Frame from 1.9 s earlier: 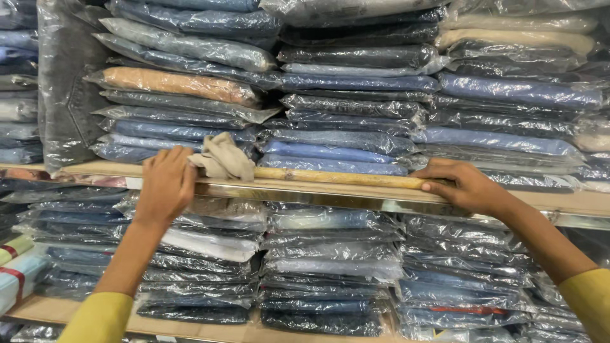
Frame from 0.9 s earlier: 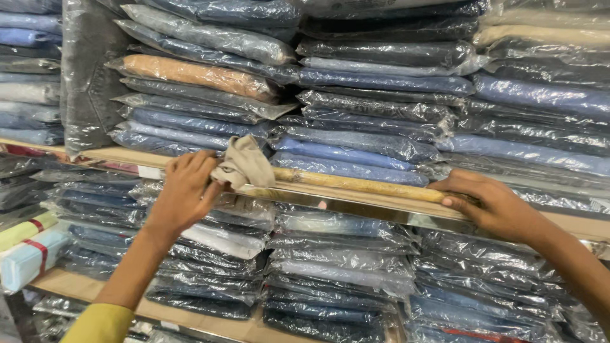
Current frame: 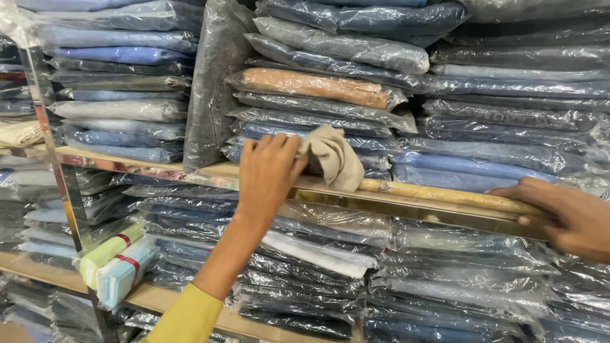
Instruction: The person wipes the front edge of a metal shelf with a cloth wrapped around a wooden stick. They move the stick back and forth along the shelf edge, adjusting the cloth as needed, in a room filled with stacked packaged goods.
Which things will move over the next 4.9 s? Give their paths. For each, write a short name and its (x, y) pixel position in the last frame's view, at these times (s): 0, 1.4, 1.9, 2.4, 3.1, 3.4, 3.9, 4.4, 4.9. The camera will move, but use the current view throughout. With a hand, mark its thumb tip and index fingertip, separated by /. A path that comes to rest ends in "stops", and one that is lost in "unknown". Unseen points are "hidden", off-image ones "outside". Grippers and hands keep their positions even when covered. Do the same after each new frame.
wooden stick duster with beige cloth: (405, 190) (308, 128) (289, 133) (186, 101) (131, 105) (154, 133) (123, 74) (153, 112) (175, 157)
left hand: (300, 155)/(292, 145) (236, 157)/(228, 149) (185, 126)/(188, 116) (140, 115)/(144, 98) (121, 104)/(113, 90) (109, 128)/(108, 122) (100, 86)/(90, 71) (87, 114)/(94, 104) (134, 154)/(133, 145)
right hand: (509, 222)/(486, 194) (401, 159)/(396, 120) (401, 163)/(398, 123) (251, 131)/(226, 111) (186, 151)/(158, 112) (201, 172)/(172, 133) (183, 110)/(135, 79) (206, 140)/(169, 112) (224, 176)/(185, 152)

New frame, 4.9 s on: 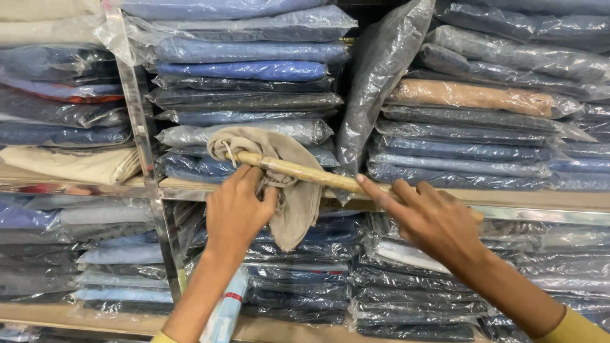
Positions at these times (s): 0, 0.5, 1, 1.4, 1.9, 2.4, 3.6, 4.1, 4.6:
wooden stick duster with beige cloth: (329, 178) (316, 195) (271, 264) (269, 255) (282, 273) (349, 304) (338, 317) (389, 313) (337, 322)
left hand: (267, 176)/(258, 165) (276, 196)/(262, 180) (254, 243)/(244, 231) (254, 250)/(241, 234) (273, 274)/(261, 256) (325, 316)/(321, 299) (303, 324)/(297, 303) (363, 324)/(351, 308) (298, 328)/(294, 309)
right hand: (397, 197)/(362, 173) (385, 248)/(349, 196) (319, 317)/(303, 270) (309, 299)/(298, 263) (315, 320)/(310, 287) (389, 323)/(376, 292) (382, 322)/(379, 311) (441, 324)/(437, 305) (398, 337)/(388, 317)

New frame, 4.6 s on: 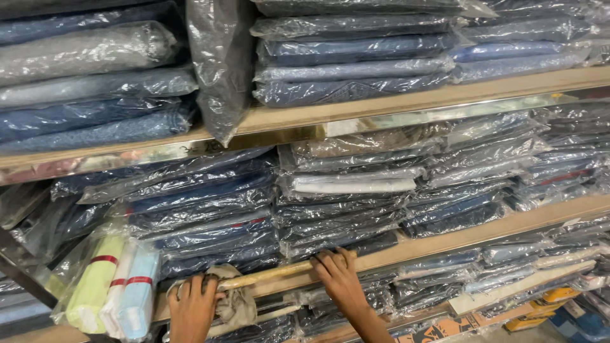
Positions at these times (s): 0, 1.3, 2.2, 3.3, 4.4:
wooden stick duster with beige cloth: (267, 274) (379, 244) (460, 226) (501, 225) (479, 204)
left hand: (226, 292)/(217, 274) (333, 267)/(331, 248) (410, 230)/(412, 228) (375, 199)/(386, 177) (441, 182)/(444, 154)
right hand: (330, 272)/(318, 256) (426, 238)/(419, 227) (406, 256)/(413, 225) (469, 197)/(489, 181) (464, 176)/(479, 154)

